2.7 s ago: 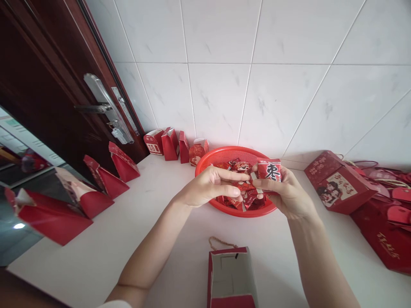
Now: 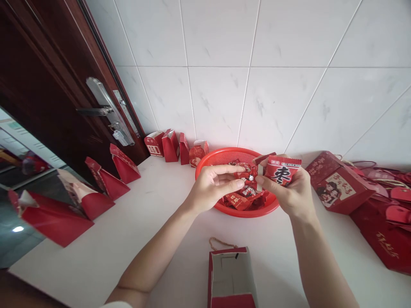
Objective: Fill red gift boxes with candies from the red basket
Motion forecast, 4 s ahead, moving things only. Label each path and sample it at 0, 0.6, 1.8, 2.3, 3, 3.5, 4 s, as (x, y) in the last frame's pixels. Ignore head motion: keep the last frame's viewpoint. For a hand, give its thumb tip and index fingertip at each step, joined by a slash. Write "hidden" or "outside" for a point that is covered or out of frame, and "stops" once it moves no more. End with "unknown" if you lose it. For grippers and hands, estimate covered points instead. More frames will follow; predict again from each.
red jujube snack packet with black character: (282, 172) (278, 174) (289, 165) (285, 166) (280, 167) (297, 163) (310, 162)
red candy packet with white heart: (250, 178) (250, 177) (252, 171) (250, 170) (247, 169) (257, 164) (268, 162)
left hand: (249, 183)/(247, 169) (248, 179)/(247, 172) (239, 168)/(237, 164) (241, 171)/(241, 168) (239, 170)/(238, 165) (233, 169)/(232, 165) (219, 227)/(224, 239)
right hand: (253, 179)/(262, 171) (251, 178)/(260, 176) (266, 171)/(272, 160) (261, 172)/(267, 162) (257, 174)/(261, 165) (269, 168)/(277, 158) (279, 164)/(288, 155)

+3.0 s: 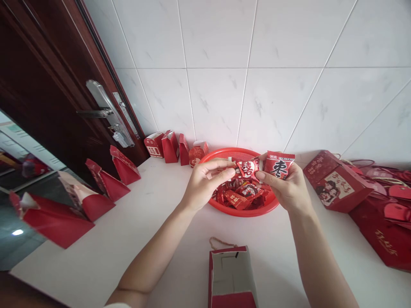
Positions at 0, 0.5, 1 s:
red jujube snack packet with black character: (279, 166) (294, 162) (308, 161)
red candy packet with white heart: (246, 169) (256, 164) (266, 161)
left hand: (238, 169)/(237, 165) (232, 169)/(231, 165) (219, 226)/(224, 238)
right hand: (256, 173)/(260, 165) (268, 167)/(275, 158) (278, 164)/(287, 155)

